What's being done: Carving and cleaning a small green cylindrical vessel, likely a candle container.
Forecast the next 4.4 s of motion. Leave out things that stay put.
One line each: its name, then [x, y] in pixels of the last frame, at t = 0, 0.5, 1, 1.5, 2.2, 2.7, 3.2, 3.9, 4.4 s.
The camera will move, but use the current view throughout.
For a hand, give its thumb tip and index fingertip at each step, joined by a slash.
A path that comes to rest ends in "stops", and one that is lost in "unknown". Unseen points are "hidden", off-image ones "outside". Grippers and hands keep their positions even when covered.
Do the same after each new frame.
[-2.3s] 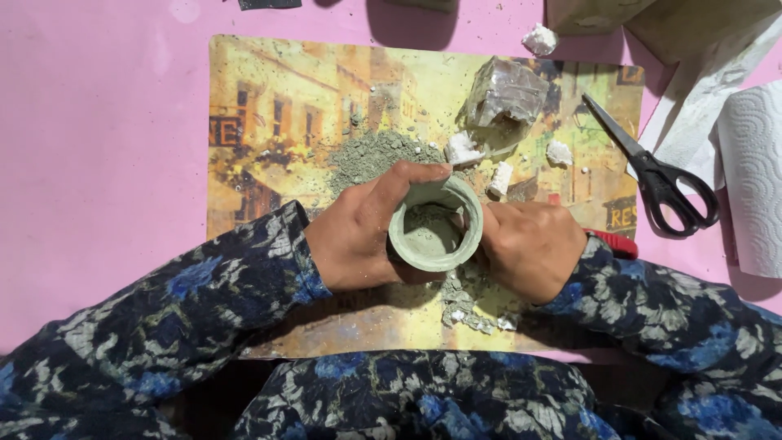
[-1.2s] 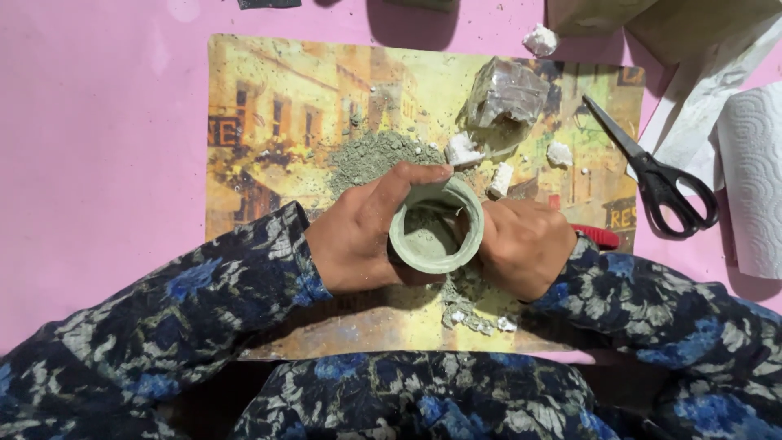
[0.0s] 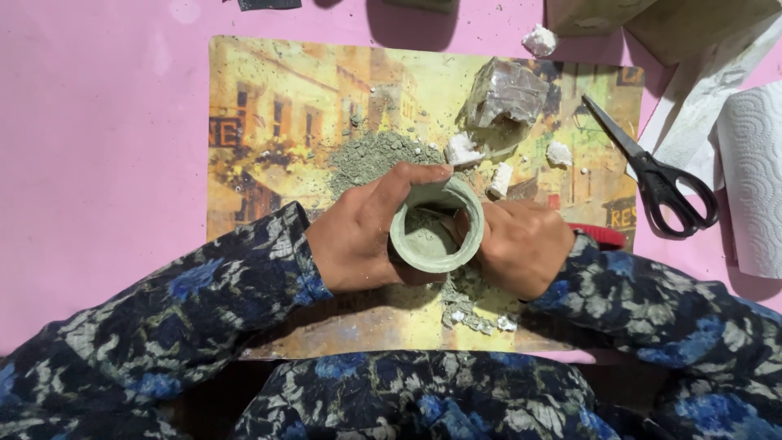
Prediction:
red-handled knife: [594, 233] [599, 234] [600, 237] [609, 231] [612, 234] [604, 232] stops

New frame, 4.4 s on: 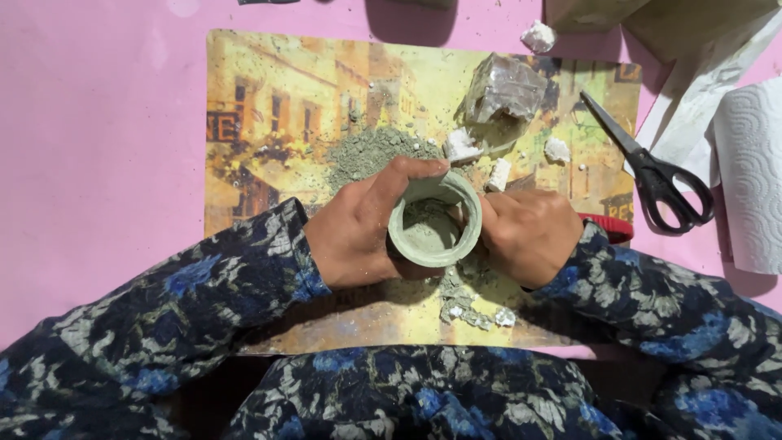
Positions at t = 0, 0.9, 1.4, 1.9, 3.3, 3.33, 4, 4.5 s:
red-handled knife: [604, 226] [589, 227] [594, 233] [601, 238] [602, 250] stops
right hand: [476, 231]/[480, 209] [477, 237]/[475, 217] [479, 237]/[470, 212] [491, 238]/[476, 203] [466, 242]/[467, 218] [466, 243]/[469, 218] [463, 244]/[470, 217] [470, 237]/[474, 217]

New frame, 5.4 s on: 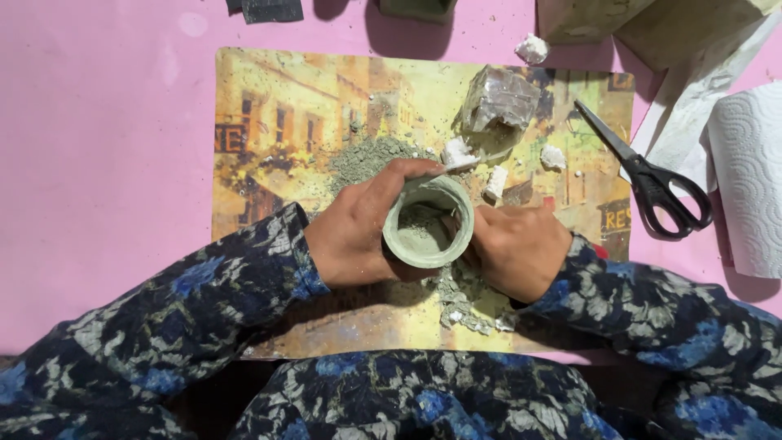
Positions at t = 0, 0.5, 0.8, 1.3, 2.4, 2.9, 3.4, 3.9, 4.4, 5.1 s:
green cylindrical vessel: [428, 224] [427, 225] [428, 225] [427, 223] [426, 225] [427, 223] [427, 223] [430, 242] [438, 254] [420, 224]
red-handled knife: [599, 251] [597, 247] [600, 246] [594, 244] [600, 247] [600, 246] [613, 250] [612, 232] [614, 227] [644, 244]
left hand: [436, 273]/[439, 168] [435, 273]/[437, 170] [434, 274]/[438, 170] [436, 272]/[437, 168] [435, 272]/[435, 170] [434, 272]/[437, 168] [436, 271]/[438, 168] [441, 271]/[434, 183] [434, 277]/[442, 197] [406, 215]/[474, 195]
right hand: [465, 241]/[471, 220] [468, 241]/[470, 219] [469, 240]/[470, 217] [468, 241]/[471, 221] [473, 244]/[460, 208] [467, 235]/[472, 209] [462, 242]/[462, 208] [484, 264]/[499, 250] [494, 257]/[490, 222] [495, 255]/[514, 242]

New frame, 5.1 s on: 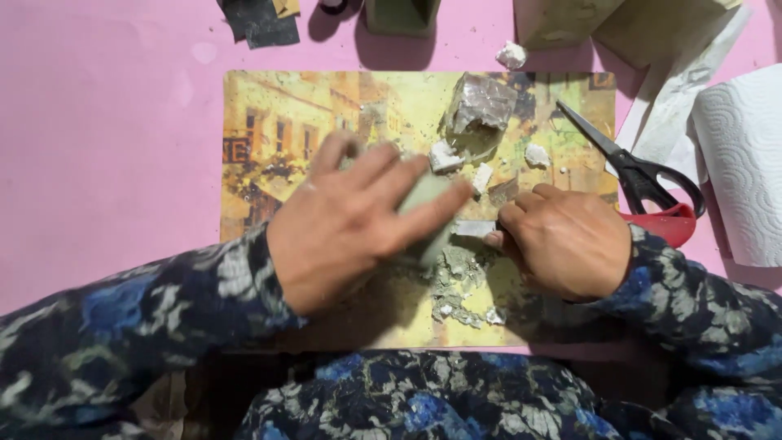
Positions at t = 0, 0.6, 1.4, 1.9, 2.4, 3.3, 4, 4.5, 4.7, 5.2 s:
green cylindrical vessel: [413, 210] [428, 228] [424, 229] [429, 237] [429, 233] stops
red-handled knife: [645, 225] [664, 235] [595, 205] [583, 196] [593, 198] [617, 229] [600, 229] stops
left hand: [401, 203]/[462, 179] [420, 271]/[434, 170] [433, 263]/[422, 170] [441, 263]/[429, 178] [443, 268]/[427, 176] stops
right hand: [496, 242]/[515, 229] [509, 244]/[519, 231] [470, 245]/[485, 227] [451, 232]/[467, 214] [455, 230]/[470, 209] [477, 244]/[478, 214] [456, 241]/[464, 217] [455, 247]/[469, 222] [458, 245]/[467, 217] [457, 245]/[466, 214]

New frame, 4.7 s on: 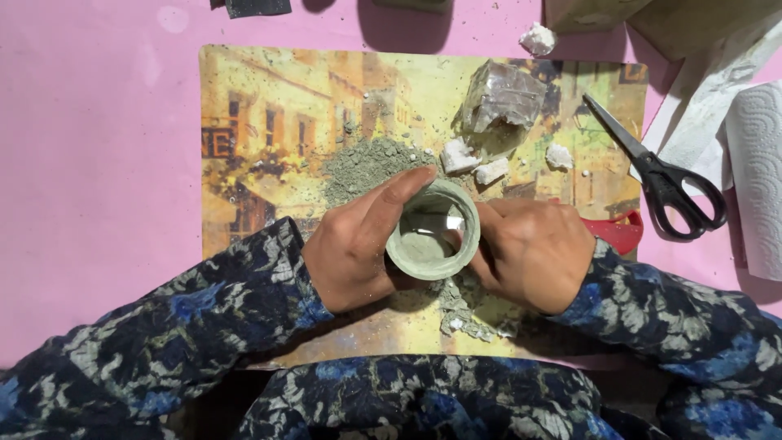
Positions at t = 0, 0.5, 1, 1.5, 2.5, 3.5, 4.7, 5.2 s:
red-handled knife: [607, 233] [606, 232] [625, 235] [618, 208] [622, 220] [623, 221] [659, 220] [666, 240]
right hand: [457, 242]/[467, 212] [457, 241]/[467, 208] [471, 239]/[488, 222] [479, 230]/[480, 205] [485, 222]/[474, 201] [481, 224]/[471, 194] [493, 229]/[516, 215] [515, 246]/[522, 231]

